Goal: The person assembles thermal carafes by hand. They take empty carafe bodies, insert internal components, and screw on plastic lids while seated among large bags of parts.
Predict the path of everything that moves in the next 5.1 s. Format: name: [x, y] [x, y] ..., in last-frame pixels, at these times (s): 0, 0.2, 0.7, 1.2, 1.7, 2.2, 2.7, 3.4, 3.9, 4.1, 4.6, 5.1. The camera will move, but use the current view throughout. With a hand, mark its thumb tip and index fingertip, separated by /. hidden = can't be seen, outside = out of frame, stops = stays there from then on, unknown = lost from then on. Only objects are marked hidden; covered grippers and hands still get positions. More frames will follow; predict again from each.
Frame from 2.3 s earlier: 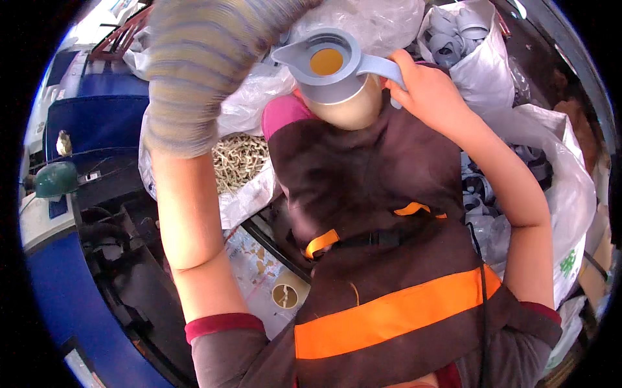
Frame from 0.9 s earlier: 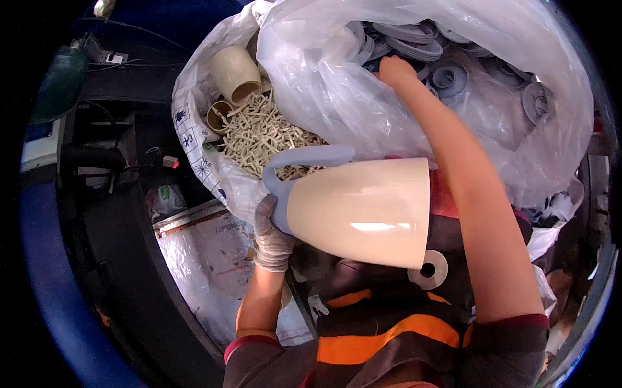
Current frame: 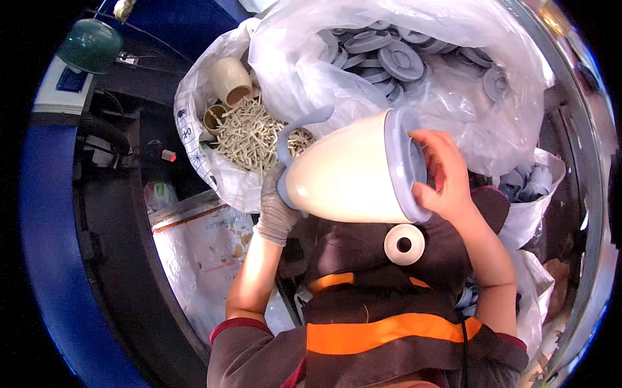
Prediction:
cream carafe with blue-gray handle: [345, 175] [351, 188] [364, 210] [386, 261] [587, 155] hidden hidden hidden hidden hidden hidden hidden
cream carafe body: [258, 289] [258, 289] [258, 289] [258, 289] [258, 289] [258, 289] [270, 319] [301, 323] [345, 305] [389, 287] [416, 291] [428, 286]
round gray screw-on base: [408, 165] [415, 195] [435, 242] [415, 333] [562, 255] hidden hidden hidden hidden hidden hidden hidden
thin cream plastic sprue: [255, 295] [255, 295] [255, 295] [255, 295] [255, 295] hidden hidden [305, 240] hidden hidden hidden hidden
left hand: [279, 165]/[301, 160] [289, 169]/[311, 167] [295, 143]/[312, 141] [338, 173]/[360, 148] [329, 153]/[332, 161] [263, 252]/[256, 248] [270, 308]/[267, 299] [301, 247]/[306, 231] [320, 245]/[315, 241] [246, 148]/[239, 135] [387, 242]/[397, 239] [408, 229]/[416, 227]
right hand: [415, 188]/[417, 137] [415, 225]/[424, 165] [449, 163]/[442, 176] [422, 189]/[414, 200] unknown

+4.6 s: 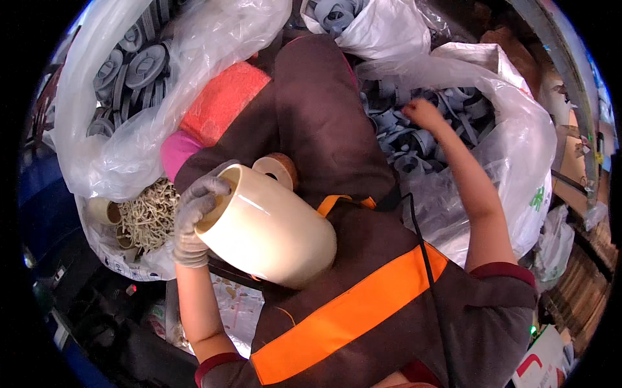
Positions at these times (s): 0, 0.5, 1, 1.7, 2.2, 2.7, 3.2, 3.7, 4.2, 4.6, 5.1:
cream carafe body: [267, 228] [275, 208] [264, 246] [233, 252] [243, 247] [206, 279] [236, 263] [229, 262] [257, 256] [197, 111] [205, 115]
blue-gray spout top with handle: hidden hidden [321, 95] [225, 143] [249, 141] [244, 163] [246, 162] [238, 166] [278, 156] [216, 17] [193, 77]
brown and white tape roll: [276, 172] [276, 172] [276, 172] [276, 172] [276, 172] [276, 172] [276, 172] [276, 172] [276, 172] [286, 168] [197, 186]
left hand: [217, 209]/[225, 195] [207, 186]/[222, 171] [290, 153]/[309, 114] [168, 163]/[225, 127] [177, 158]/[236, 125] [208, 199]/[240, 145] [233, 192]/[243, 149] [228, 198]/[239, 153] [203, 180]/[214, 148] [307, 184]/[274, 149] [201, 230]/[108, 162]
right hand: [402, 111]/[406, 110] [383, 147]/[388, 143] [290, 23]/[286, 50] [245, 108]/[251, 109] [266, 106]/[266, 105] [271, 126]/[266, 118] [274, 126]/[272, 121] [264, 133]/[263, 123] [308, 123]/[347, 137] [272, 7]/[285, 16] [233, 84]/[233, 56]

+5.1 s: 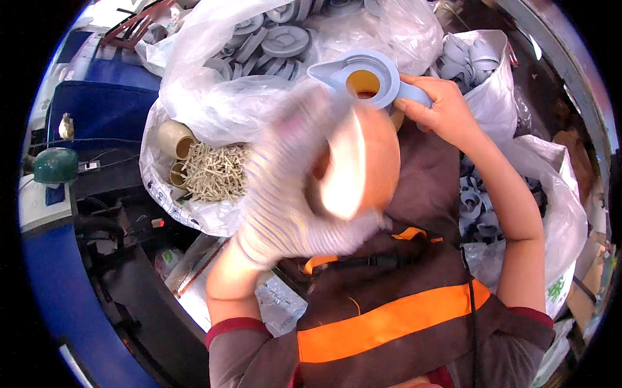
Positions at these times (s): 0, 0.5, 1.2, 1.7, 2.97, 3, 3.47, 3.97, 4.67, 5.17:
cream carafe body: [389, 116] [365, 129] [382, 132] [324, 167] [278, 146] [280, 148] [286, 150] [297, 152] hidden hidden
blue-gray spout top with handle: [362, 80] [361, 99] [366, 66] [269, 161] [236, 183] [237, 185] [231, 187] [236, 184] hidden hidden
round gray screw-on base: hidden hidden hidden hidden [288, 97] [291, 100] [330, 118] [363, 129] hidden hidden
brown and white tape roll: [355, 163] [350, 62] [320, 100] [362, 198] stops
left hand: [369, 195]/[340, 96] [373, 82]/[364, 25] [344, 135]/[312, 57] [265, 153]/[276, 149] [221, 175]/[239, 161] [222, 174]/[240, 161] [213, 179]/[231, 164] [223, 172]/[242, 157] [241, 228]/[237, 230] [248, 269]/[239, 273]
right hand: [398, 105]/[394, 82] [407, 112]/[410, 90] [415, 83]/[416, 69] [294, 75]/[301, 82] [299, 109]/[279, 75] [303, 114]/[282, 78] [324, 129]/[315, 95] [336, 61]/[313, 60] unknown

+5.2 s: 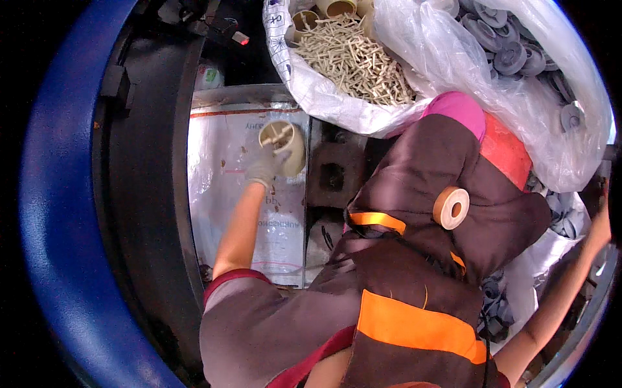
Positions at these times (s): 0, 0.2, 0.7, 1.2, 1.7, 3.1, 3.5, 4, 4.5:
cream carafe body: [283, 147] [295, 98] [465, 206] [472, 214] [469, 232] [487, 251] [489, 253] [474, 241] [470, 246]
blue-gray spout top with handle: hidden hidden hidden hidden hidden [536, 225] [522, 224] [523, 204] [509, 211]
thin cream plastic sprue: [279, 137] [279, 70] [451, 164] hidden hidden hidden hidden hidden hidden
left hand: [293, 150]/[278, 143] [300, 99]/[276, 100] [458, 210]/[476, 175] [408, 54]/[406, 45] [497, 187]/[496, 194] [510, 230]/[522, 217] [511, 228]/[528, 217] [512, 168]/[517, 189] [513, 206]/[516, 206]
right hand: [603, 182]/[604, 170] [483, 153]/[497, 113] [474, 234]/[486, 137] [475, 230]/[510, 189] [467, 280]/[469, 284] [568, 204]/[567, 189] [538, 213]/[530, 197] [550, 233]/[543, 218] [526, 233]/[526, 220]

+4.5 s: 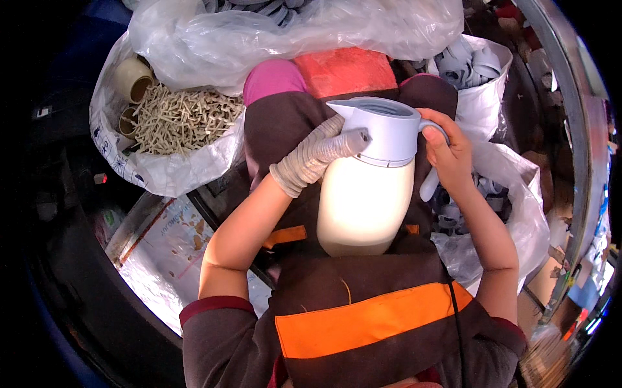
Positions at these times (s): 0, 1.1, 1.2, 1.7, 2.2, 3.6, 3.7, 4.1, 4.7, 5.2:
cream carafe body: [364, 204] [360, 75] [365, 94] [405, 103] [375, 104] [432, 145] [419, 167] [364, 145] [332, 147] [333, 145]
blue-gray spout top with handle: [381, 131] [408, 36] [390, 54] [393, 51] [373, 70] [383, 62] [362, 91] [297, 109] [274, 138] [256, 133]
brown and white tape roll: hidden [351, 155] [348, 157] [342, 101] [367, 24] [350, 161] stops
clear plastic bag of gray bases: [282, 29] [282, 29] [282, 29] [282, 29] [282, 29] [282, 29] [282, 29] [282, 29] outside outside
left hand: [367, 132]/[384, 118] [362, 190]/[358, 147] [356, 191]/[359, 154] [405, 136]/[431, 30] [440, 47]/outside [318, 166]/[307, 99] [327, 139]/[307, 78] [304, 120]/[304, 107] [266, 131]/[274, 116] [250, 127]/[259, 110]
right hand: [426, 129]/[416, 116] [451, 69]/[446, 78] [422, 82]/[417, 65] [417, 85]/[410, 62] [415, 97]/[426, 76] [445, 80]/[450, 68] [414, 97]/[421, 83] [316, 93]/[311, 73] [186, 46]/[201, 28] unknown

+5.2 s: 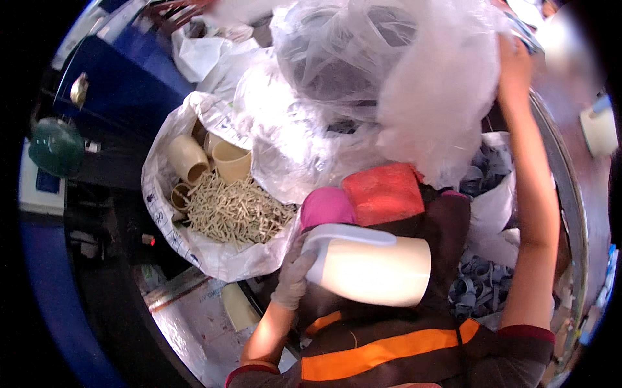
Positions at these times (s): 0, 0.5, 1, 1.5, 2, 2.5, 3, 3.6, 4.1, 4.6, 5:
cream carafe body: [374, 270] [284, 160] [258, 163] [241, 156] [289, 176] [353, 216] [376, 225] [407, 279] [609, 195] hidden hidden
blue-gray spout top with handle: [316, 256] [226, 202] [233, 205] [202, 196] [229, 208] [285, 227] [294, 238] [356, 241] hidden hidden hidden
round gray screw-on base: hidden hidden hidden [351, 133] [372, 165] [425, 211] [441, 218] [445, 312] [581, 211] hidden hidden
clear plastic bag of gray bases: [379, 78] [345, 116] [344, 101] stops
left hand: [313, 253]/[318, 234] [210, 195]/[220, 179] [236, 192]/[229, 182] [193, 183]/[207, 171] [219, 197]/[238, 178] [274, 208]/[296, 198] [289, 231]/[301, 208] [342, 218]/[343, 197] [376, 227]/[375, 220] [239, 307]/[229, 300] [242, 315]/[235, 302]
right hand: [484, 32]/[479, 32] [329, 183]/[321, 167] [325, 133]/[337, 126] [369, 153]/[372, 132] [367, 181]/[380, 151] [424, 227]/[434, 181] [428, 227]/[423, 204] [447, 214]/[425, 224] unknown

